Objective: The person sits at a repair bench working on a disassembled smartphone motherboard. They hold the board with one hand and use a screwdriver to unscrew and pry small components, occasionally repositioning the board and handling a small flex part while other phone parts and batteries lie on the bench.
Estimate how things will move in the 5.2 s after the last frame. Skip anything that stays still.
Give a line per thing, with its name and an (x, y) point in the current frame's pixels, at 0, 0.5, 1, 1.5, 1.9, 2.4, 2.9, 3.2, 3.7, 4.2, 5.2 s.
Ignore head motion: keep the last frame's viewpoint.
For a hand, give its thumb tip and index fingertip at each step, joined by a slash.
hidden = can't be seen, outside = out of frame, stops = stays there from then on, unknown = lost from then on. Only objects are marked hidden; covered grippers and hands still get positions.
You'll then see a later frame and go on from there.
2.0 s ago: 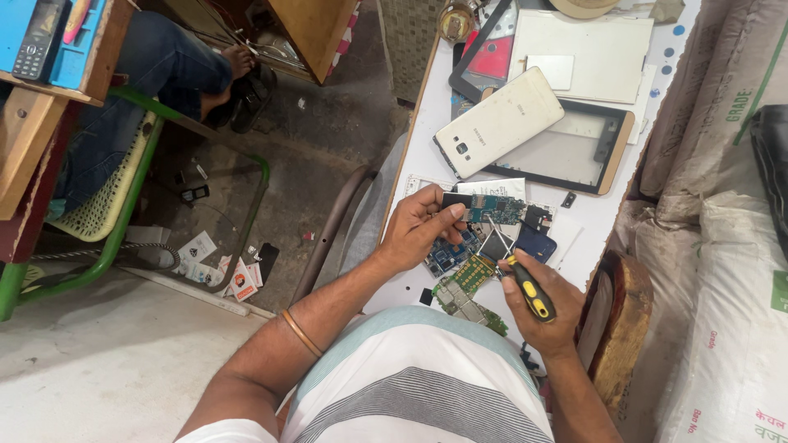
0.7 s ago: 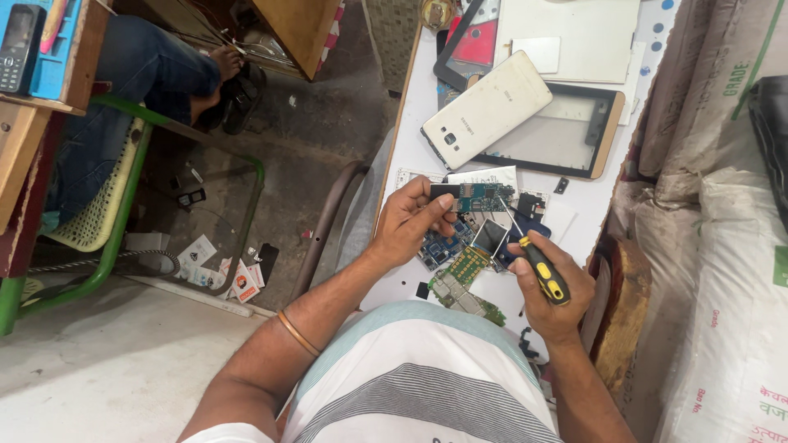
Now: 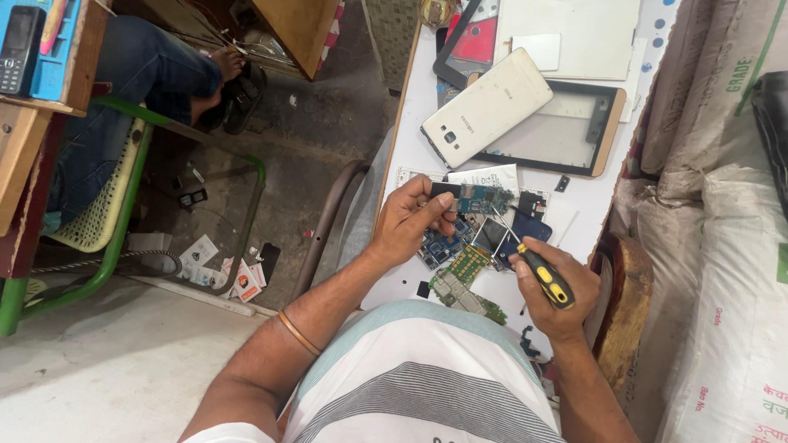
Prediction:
teal phone motherboard: (477, 198) (496, 229) (502, 242) (502, 242) (501, 242) (483, 201) (487, 206) (488, 207) (491, 204) (489, 200) (490, 249)
black and yellow screwdriver: (537, 266) (563, 250) (557, 252) (555, 251) (552, 251) (549, 262) (533, 263) (528, 267) (528, 264) (526, 268) (533, 249)
left hand: (445, 198)/(443, 205) (463, 230)/(457, 235) (476, 258)/(474, 247) (467, 229)/(469, 247) (471, 242)/(465, 248) (450, 203)/(448, 210) (453, 205)/(448, 216) (455, 208)/(447, 218) (459, 206)/(452, 217) (456, 204)/(449, 216) (464, 238)/(452, 254)
right hand: (524, 262)/(530, 240) (526, 254)/(557, 228) (525, 254)/(547, 231) (523, 253)/(545, 230) (521, 253)/(544, 230) (533, 271)/(549, 237) (514, 261)/(526, 233) (511, 262)/(521, 236) (512, 260)/(521, 236) (513, 264)/(522, 244) (495, 271)/(525, 234)

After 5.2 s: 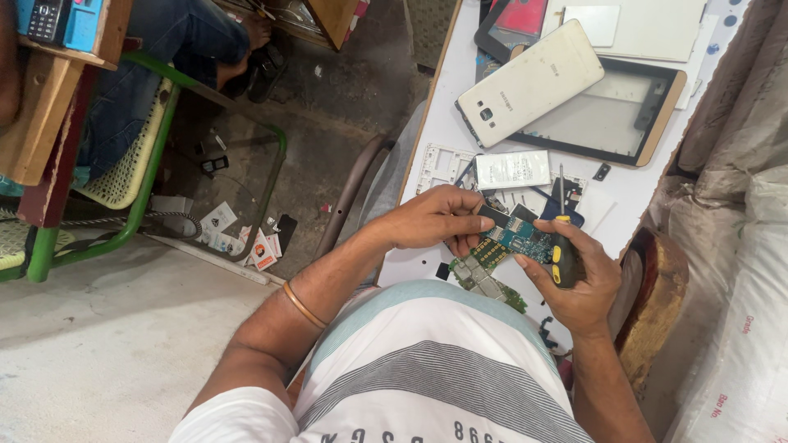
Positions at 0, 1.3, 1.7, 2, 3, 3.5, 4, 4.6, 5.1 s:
teal phone motherboard: (517, 235) (518, 240) (513, 199) (515, 197) (516, 196) (514, 190) (515, 191) (511, 189) (507, 190)
black and yellow screwdriver: (563, 239) (560, 238) (600, 252) (575, 269) (564, 264) (569, 261) (570, 257) (574, 263) (582, 261)
left hand: (490, 222)/(476, 237) (491, 225)/(484, 239) (479, 193)/(476, 206) (480, 192)/(474, 207) (481, 193)/(475, 207) (479, 190)/(478, 201) (480, 192)/(478, 202) (476, 189)/(476, 199) (474, 188)/(473, 200)
right hand: (520, 258)/(556, 223) (516, 266)/(556, 219) (575, 252)/(597, 226) (564, 275)/(569, 243) (551, 259)/(557, 238) (559, 257)/(563, 237) (559, 252)/(562, 232) (564, 257)/(568, 238) (570, 254)/(576, 235)

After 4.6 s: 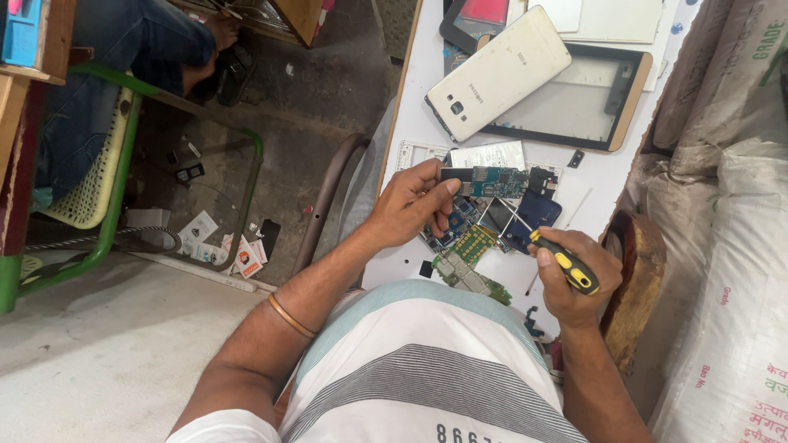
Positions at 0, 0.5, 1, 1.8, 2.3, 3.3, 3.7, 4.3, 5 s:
teal phone motherboard: (488, 182) (484, 183) (483, 178) (498, 229) (502, 222) (503, 218) (494, 244) (512, 242) (517, 231)
black and yellow screwdriver: (554, 252) (562, 250) (566, 257) (538, 233) (541, 233) (538, 233) (552, 226) (557, 229) (557, 232)
left hand: (453, 184)/(454, 194) (451, 184)/(451, 196) (448, 179)/(447, 192) (475, 213)/(465, 229) (476, 229)/(459, 213) (476, 200)/(465, 194) (496, 232)/(499, 216) (506, 240)/(505, 221) (512, 246)/(516, 219)
right hand: (544, 247)/(547, 228) (550, 243)/(555, 224) (558, 250)/(560, 231) (502, 260)/(531, 223) (507, 251)/(532, 222) (497, 246)/(528, 221) (532, 241)/(553, 220) (535, 237)/(563, 222) (536, 241)/(563, 226)

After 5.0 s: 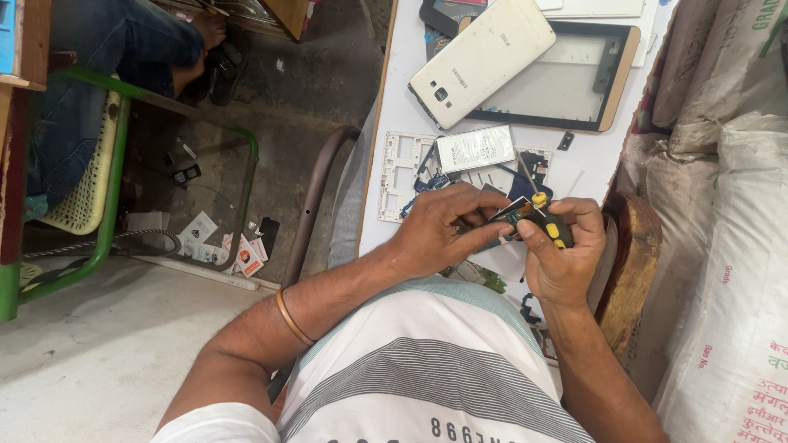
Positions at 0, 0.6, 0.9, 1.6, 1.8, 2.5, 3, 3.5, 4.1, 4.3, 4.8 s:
teal phone motherboard: (508, 218) (504, 227) (506, 227) (508, 228) (507, 229) (512, 231) (507, 220) (508, 219) (498, 220) (470, 170) (462, 164)
black and yellow screwdriver: (549, 217) (549, 215) (549, 215) (547, 212) (546, 214) (550, 213) (550, 212) (539, 215) (545, 216) (568, 204) (568, 219)
left hand: (503, 233)/(506, 205) (498, 242)/(497, 225) (497, 239)/(493, 226) (500, 244)/(498, 222) (502, 245)/(496, 223) (496, 240)/(502, 222) (489, 222)/(487, 207) (493, 227)/(489, 214) (481, 204)/(480, 206) (446, 158)/(444, 162) (441, 153)/(441, 156)
right hand: (528, 227)/(556, 210) (526, 223)/(557, 207) (524, 222)/(555, 207) (521, 222)/(552, 205) (520, 224)/(551, 206) (521, 222)/(553, 205) (528, 221)/(555, 203) (518, 224)/(544, 205) (523, 222)/(549, 210) (535, 223)/(569, 190) (548, 225)/(563, 199)

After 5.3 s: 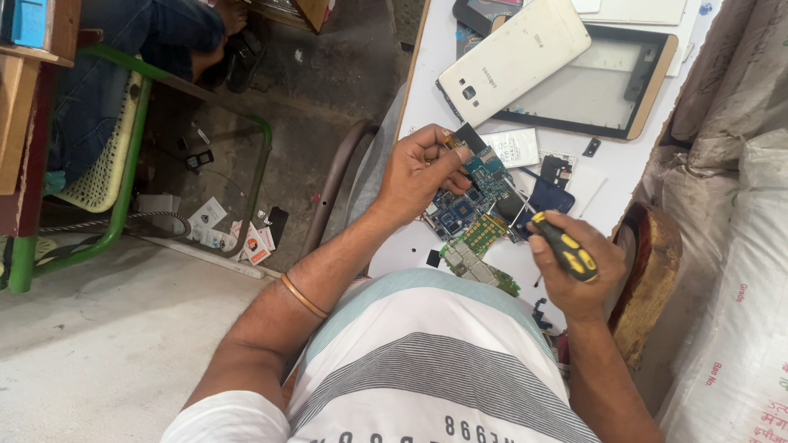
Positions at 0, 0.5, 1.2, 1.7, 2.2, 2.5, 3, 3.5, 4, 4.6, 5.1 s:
black and yellow screwdriver: (555, 237) (541, 242) (531, 238) (529, 240) (530, 241) (531, 241) (546, 240) (554, 239) (566, 235) stops
right hand: (533, 237)/(549, 214) (521, 239)/(536, 218) (513, 235)/(527, 215) (512, 238)/(524, 219) (512, 238)/(521, 219) (512, 238)/(523, 220) (528, 235)/(539, 217) (536, 234)/(544, 216) (547, 229)/(555, 214) stops

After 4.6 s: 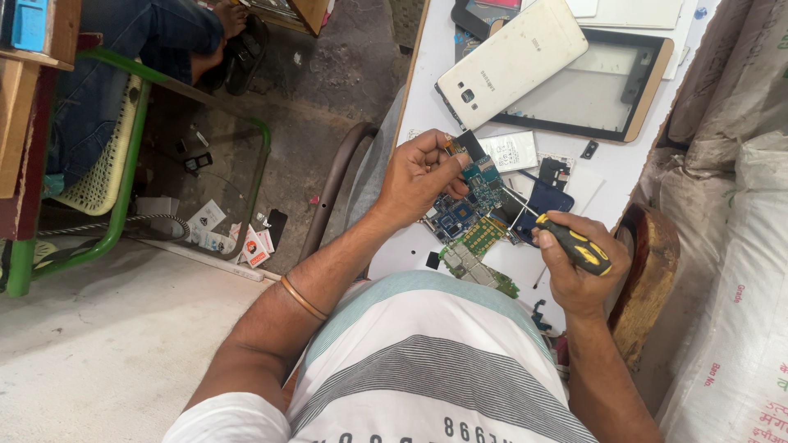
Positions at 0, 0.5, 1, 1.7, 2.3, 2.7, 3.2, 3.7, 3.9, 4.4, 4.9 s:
teal phone motherboard: (483, 171) (483, 173) (482, 174) (483, 174) (482, 172) (481, 173) (482, 173) (481, 173) (482, 172) (482, 173) (508, 204)
black and yellow screwdriver: (564, 237) (561, 236) (545, 240) (543, 240) (550, 244) (558, 242) (557, 237) (560, 238) (562, 239) (587, 229) (570, 223)
left hand: (462, 159)/(463, 158) (463, 161)/(464, 159) (466, 162)/(465, 160) (466, 162)/(465, 160) (464, 160)/(463, 159) (464, 160)/(464, 159) (464, 161)/(463, 160) (463, 160)/(463, 160) (462, 158)/(462, 159) (462, 159)/(464, 158) (483, 192)/(485, 189)
right hand: (545, 231)/(553, 216) (541, 231)/(549, 215) (529, 236)/(539, 217) (526, 237)/(535, 219) (531, 239)/(540, 222) (540, 236)/(548, 220) (537, 233)/(547, 215) (539, 233)/(548, 217) (541, 235)/(549, 218) (563, 225)/(572, 212) (542, 234)/(565, 204)

